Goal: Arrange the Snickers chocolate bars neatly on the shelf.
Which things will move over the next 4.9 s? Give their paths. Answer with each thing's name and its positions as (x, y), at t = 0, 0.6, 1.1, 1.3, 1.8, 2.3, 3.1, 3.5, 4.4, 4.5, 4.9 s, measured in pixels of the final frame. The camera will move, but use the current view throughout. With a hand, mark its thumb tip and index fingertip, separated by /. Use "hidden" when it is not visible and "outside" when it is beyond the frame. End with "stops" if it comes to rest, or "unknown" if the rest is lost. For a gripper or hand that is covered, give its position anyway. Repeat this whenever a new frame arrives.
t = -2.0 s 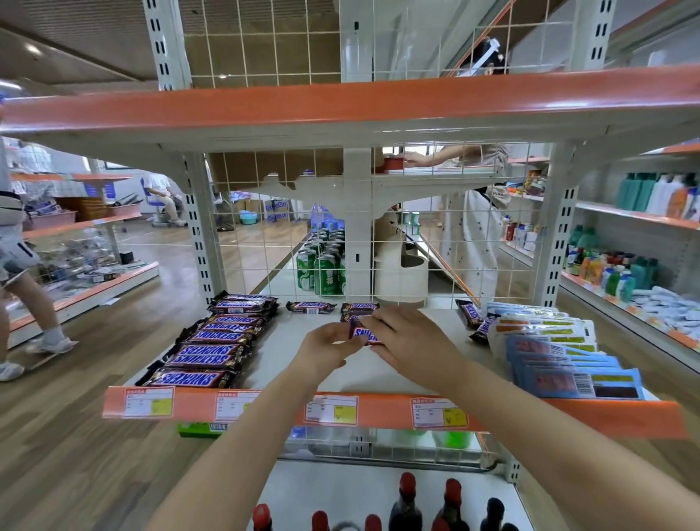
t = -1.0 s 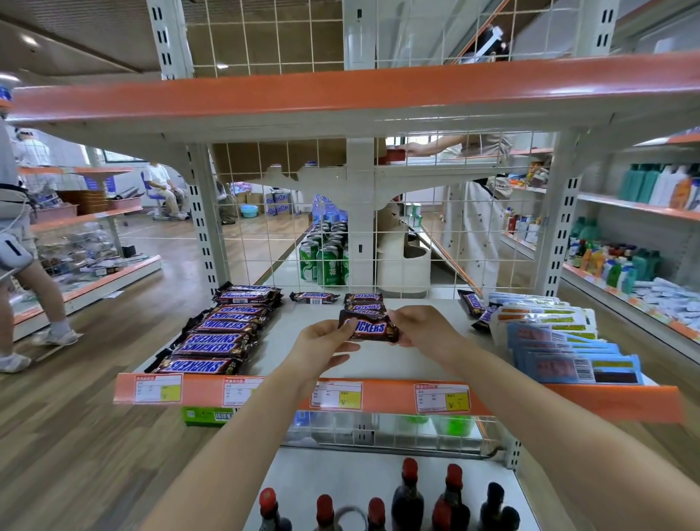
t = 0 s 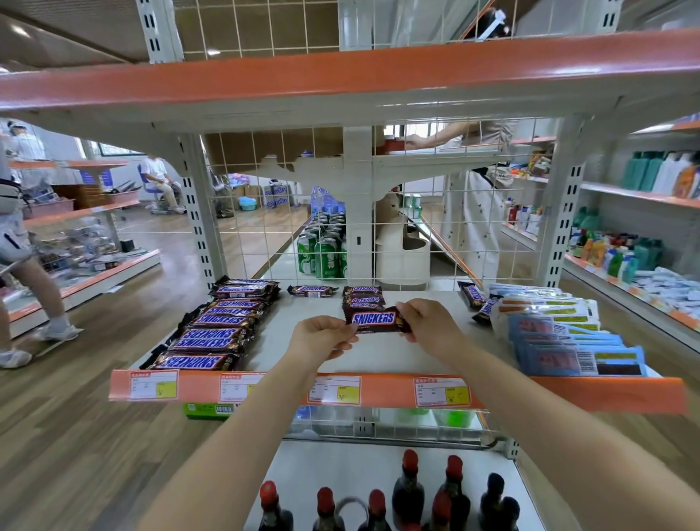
Snickers bar: (472, 294) (472, 294) (472, 294) (472, 294) (472, 294) (472, 294) (472, 294) (466, 285) (408, 285) (406, 290) (363, 307)
left hand: (358, 325)/(351, 329) (344, 321)/(342, 324) (341, 317)/(337, 324) (341, 313)/(335, 318) (379, 319)/(371, 314) (425, 330)/(407, 326) (427, 303)/(414, 305) (418, 298)/(406, 300) (370, 302)/(365, 281) (366, 302)/(359, 271) (350, 347)/(343, 314)
right hand: (399, 299)/(403, 322) (382, 310)/(383, 325) (375, 314)/(386, 313) (380, 306)/(390, 308) (396, 321)/(403, 318) (446, 324)/(455, 315) (468, 293)/(470, 295) (467, 299)/(470, 291) (454, 316)/(426, 283) (448, 318)/(418, 289) (400, 313)/(377, 296)

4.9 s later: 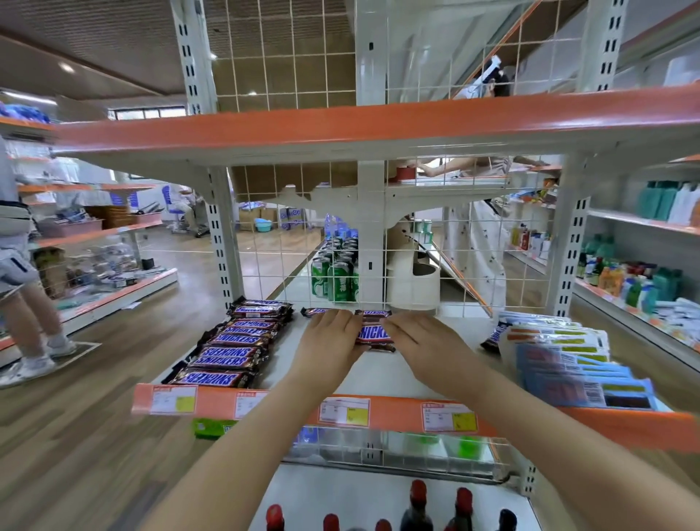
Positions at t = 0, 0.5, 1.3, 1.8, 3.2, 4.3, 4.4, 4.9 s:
Snickers bar: (373, 332) (378, 331) (387, 326) (377, 333) (327, 322) (324, 321) (326, 320) (319, 319)
left hand: (360, 370)/(354, 337) (350, 368)/(345, 342) (354, 329)/(335, 322) (357, 334)/(358, 343) (306, 318)/(311, 327) (308, 312)/(301, 316) (307, 309)/(305, 311) (387, 310)/(380, 315)
right hand: (408, 339)/(386, 321) (419, 308)/(412, 312) (410, 315)/(407, 321) (400, 322)/(396, 327) (348, 321)/(350, 317) (338, 307)/(341, 308) (341, 304)/(346, 306) (398, 305)/(404, 309)

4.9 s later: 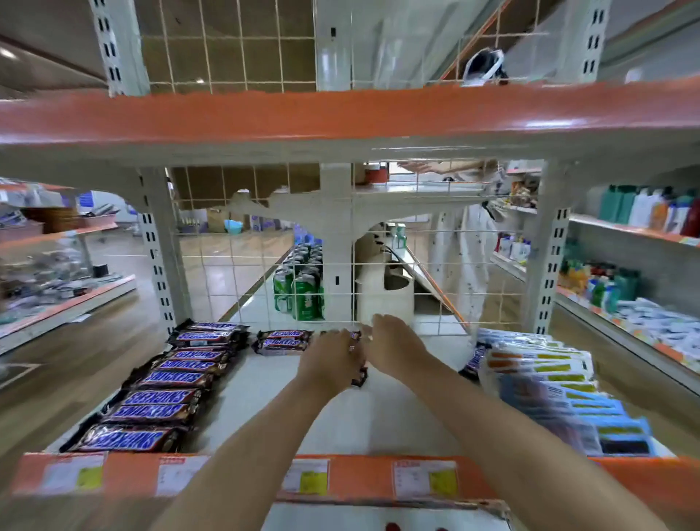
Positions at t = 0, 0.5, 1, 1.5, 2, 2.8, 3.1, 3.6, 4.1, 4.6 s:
Snickers bar: (475, 363) (473, 357) (471, 351) (470, 344) (447, 345) (379, 339) (352, 350) (313, 358) (298, 365) (299, 371)
left hand: (355, 340)/(347, 344) (416, 366)/(396, 364) (407, 357)/(393, 351) (394, 354)/(380, 348) (386, 357)/(373, 356) (357, 390)/(359, 332) (332, 377)/(338, 344) (276, 382)/(271, 354) (269, 368)/(248, 348) (270, 371)/(271, 372)
right hand: (368, 333)/(375, 337) (455, 361)/(457, 351) (462, 351)/(467, 338) (437, 356)/(453, 348) (446, 351)/(453, 352) (407, 359)/(387, 331) (378, 349)/(359, 332) (340, 316)/(349, 334) (326, 354)/(323, 361) (325, 360)/(322, 370)

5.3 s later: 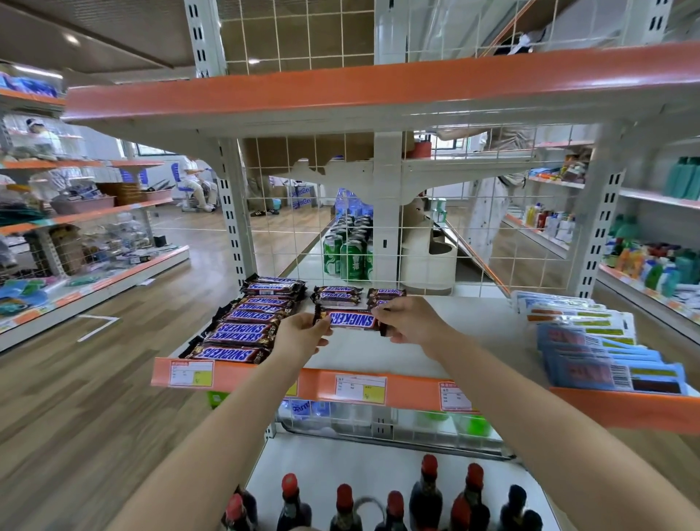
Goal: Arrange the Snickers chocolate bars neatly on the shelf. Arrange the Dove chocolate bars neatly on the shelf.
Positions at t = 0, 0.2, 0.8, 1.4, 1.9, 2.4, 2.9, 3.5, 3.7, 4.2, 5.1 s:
Snickers bar: (351, 320) (348, 316) (334, 305) stops
light blue Dove chocolate bar: (619, 377) (619, 377) (619, 377) (619, 377) (619, 377) (619, 377) (619, 377) (619, 377) (619, 376) (603, 374) (552, 299)
left hand: (328, 314)/(330, 326) (326, 311)/(327, 322) (303, 304)/(308, 311) (304, 303)/(308, 307) (323, 292)/(320, 291) (377, 311)/(362, 306) (489, 338)/(466, 329) (560, 366)/(541, 364) (551, 351)/(532, 348) (553, 341)/(525, 329) (478, 317)/(465, 301)
right hand: (372, 311)/(373, 317) (371, 311)/(372, 310) (356, 300)/(353, 306) (364, 302)/(361, 302) (357, 292)/(361, 294) (404, 313)/(407, 305) (536, 351)/(542, 332) (688, 396)/(678, 371) (659, 381)/(661, 365) (630, 385)/(622, 360) (572, 295)/(581, 297)

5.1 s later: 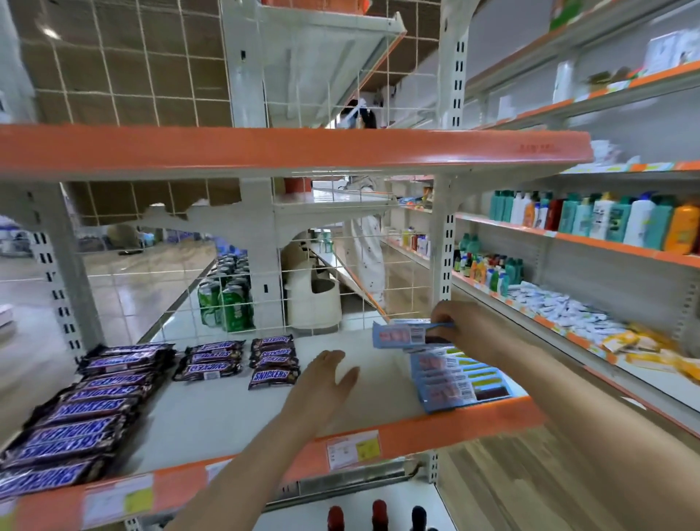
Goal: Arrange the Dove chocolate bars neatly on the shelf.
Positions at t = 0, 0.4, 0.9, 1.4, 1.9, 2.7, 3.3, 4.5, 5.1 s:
light blue Dove chocolate bar: (413, 335) (374, 336) (367, 337) (370, 340) (369, 333) (352, 337) (351, 348) (330, 326) (328, 323)
left hand: (355, 363)/(343, 346) (344, 342)/(348, 341) (337, 342)/(343, 345) (340, 344)/(343, 348) (332, 333)/(341, 344) (318, 342)/(323, 346) (319, 349)/(324, 354) (303, 327)/(296, 337) (308, 327)/(301, 329)
right hand: (428, 328)/(435, 330) (387, 332)/(388, 327) (407, 309)/(405, 317) (400, 338)/(403, 340) (399, 320)/(399, 323) (422, 326)/(393, 305) (380, 332)/(378, 335) (356, 317)/(357, 322) (355, 317)/(356, 317)

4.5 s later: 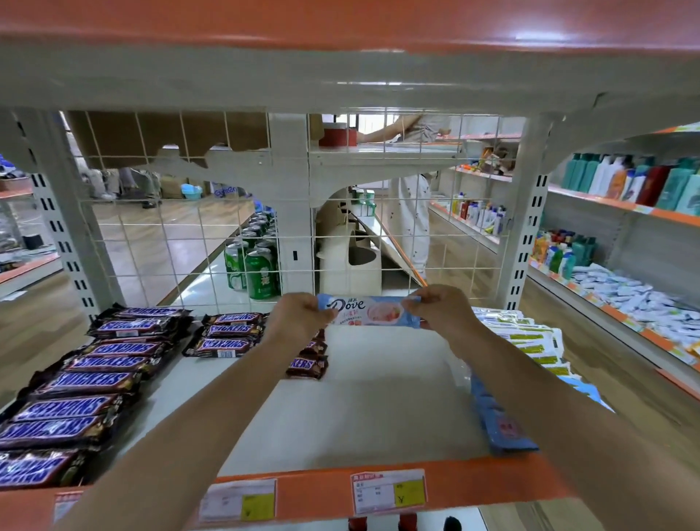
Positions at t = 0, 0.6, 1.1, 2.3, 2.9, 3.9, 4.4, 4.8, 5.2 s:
light blue Dove chocolate bar: (369, 311) (364, 299) (359, 312) (370, 336) stops
light blue Dove chocolate bar: (514, 429) (514, 429) (514, 429) (514, 429) (514, 429) (539, 427) (500, 375) (421, 356) (402, 363)
left hand: (335, 309)/(326, 320) (342, 305)/(333, 306) (330, 309)/(330, 309) (421, 342)/(401, 334) (468, 382)/(443, 373) (458, 381)/(434, 374) (437, 381)/(424, 353) (363, 421)/(363, 348) (365, 403)/(366, 356)
right hand: (403, 302)/(403, 309) (399, 297)/(400, 297) (392, 311)/(394, 300) (468, 341)/(468, 324) (552, 405)/(544, 374) (553, 426)/(557, 407) (516, 368)/(506, 365) (433, 349)/(431, 350) (411, 353)/(404, 352)

